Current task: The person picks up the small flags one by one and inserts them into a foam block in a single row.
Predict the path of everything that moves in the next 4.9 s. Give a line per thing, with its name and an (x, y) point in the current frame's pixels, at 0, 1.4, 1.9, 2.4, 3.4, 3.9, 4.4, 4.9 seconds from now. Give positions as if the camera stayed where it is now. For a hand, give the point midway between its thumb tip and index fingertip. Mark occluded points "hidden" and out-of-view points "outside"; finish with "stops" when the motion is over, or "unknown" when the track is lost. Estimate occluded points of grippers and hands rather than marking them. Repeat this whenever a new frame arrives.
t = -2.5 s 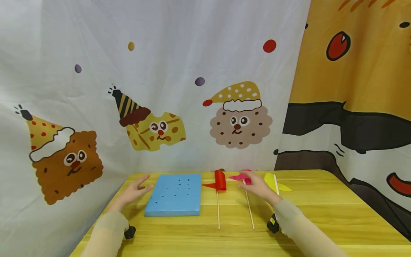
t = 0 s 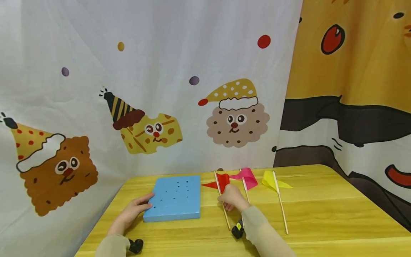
red flag on wooden stick: (220, 191) (213, 154) (204, 145) (188, 147) (165, 144) (161, 144) (160, 149) (159, 153)
right hand: (223, 203) (220, 171) (213, 164) (197, 168) (170, 164) (164, 165) (163, 166) (162, 170)

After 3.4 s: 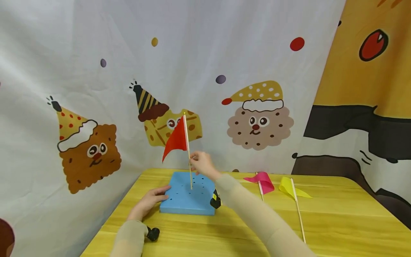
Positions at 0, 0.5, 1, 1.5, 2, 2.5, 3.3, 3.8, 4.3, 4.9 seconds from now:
red flag on wooden stick: (186, 140) (182, 139) (180, 144) (179, 148) stops
right hand: (189, 160) (184, 160) (182, 161) (181, 165) (181, 166) (205, 173) (260, 183) (266, 196) (267, 206) (269, 208)

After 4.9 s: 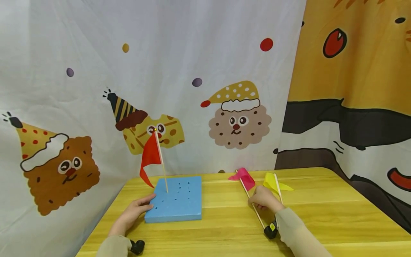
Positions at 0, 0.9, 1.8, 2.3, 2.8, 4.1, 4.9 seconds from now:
pink flag on wooden stick: (246, 190) (247, 190) (243, 176) (229, 162) (206, 153) (174, 142) (172, 146)
right hand: (254, 205) (251, 198) (248, 185) (234, 173) (210, 165) (176, 157) (174, 162)

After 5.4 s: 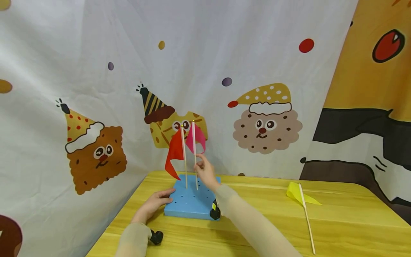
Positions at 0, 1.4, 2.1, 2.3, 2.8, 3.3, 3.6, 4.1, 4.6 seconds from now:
yellow flag on wooden stick: (304, 205) (304, 205) (304, 205) (306, 205) (302, 203) (303, 204) (300, 203) (298, 201) (295, 203)
right hand: (195, 161) (215, 175) (278, 189) (292, 193) (311, 209) (317, 226) (316, 225) (306, 218) (297, 212)

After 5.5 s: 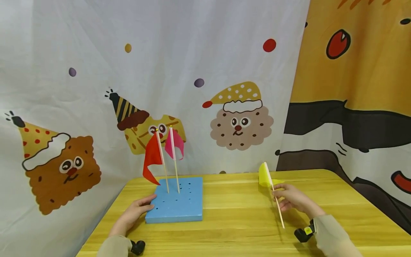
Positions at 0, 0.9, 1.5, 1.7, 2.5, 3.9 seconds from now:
yellow flag on wooden stick: (272, 185) (266, 169) (248, 170) (242, 169) (215, 156) (189, 145)
right hand: (274, 192) (268, 178) (250, 179) (244, 178) (217, 169) (190, 161)

